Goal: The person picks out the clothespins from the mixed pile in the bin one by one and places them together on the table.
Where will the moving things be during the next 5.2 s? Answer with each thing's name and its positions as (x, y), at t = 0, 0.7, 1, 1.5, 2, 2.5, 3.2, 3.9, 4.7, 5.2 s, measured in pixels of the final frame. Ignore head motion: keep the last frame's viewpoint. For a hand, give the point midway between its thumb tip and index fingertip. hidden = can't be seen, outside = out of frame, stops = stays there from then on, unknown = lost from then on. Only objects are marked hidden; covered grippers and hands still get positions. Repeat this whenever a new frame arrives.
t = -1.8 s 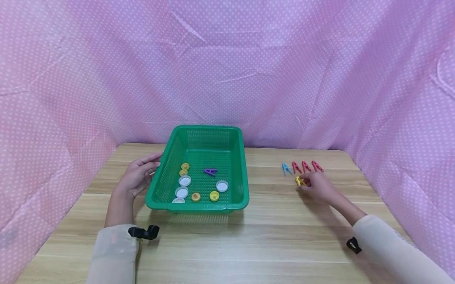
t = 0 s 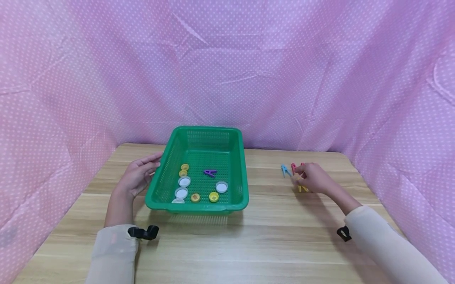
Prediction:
right hand: (295, 178) (271, 159) (262, 156) (245, 154) (224, 154) (209, 162) (204, 172) (205, 179) stops

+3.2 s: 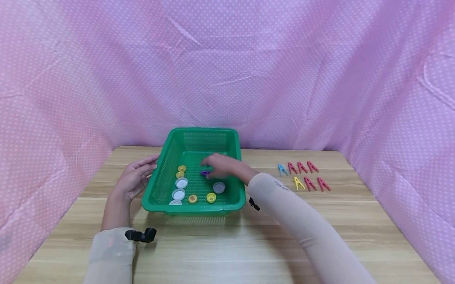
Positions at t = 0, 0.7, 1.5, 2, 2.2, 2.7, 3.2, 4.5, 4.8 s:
purple clothespin: (206, 174) (207, 174) (208, 174) (206, 174) (205, 174) (205, 173) (205, 170) (216, 157) (225, 155)
right hand: (201, 173) (201, 179) (202, 181) (200, 179) (199, 176) (202, 177) (201, 175) (213, 159) (221, 157)

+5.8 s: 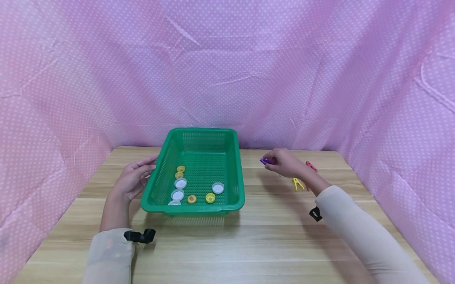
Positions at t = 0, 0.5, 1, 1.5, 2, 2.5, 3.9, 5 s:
purple clothespin: (266, 161) (279, 174) (280, 185) (281, 186) (284, 185) stops
right hand: (263, 165) (277, 177) (278, 189) (280, 190) (280, 188) stops

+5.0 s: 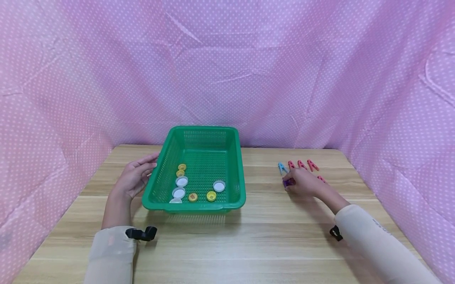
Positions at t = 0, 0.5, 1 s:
right hand: (284, 186) (286, 182) (288, 170)

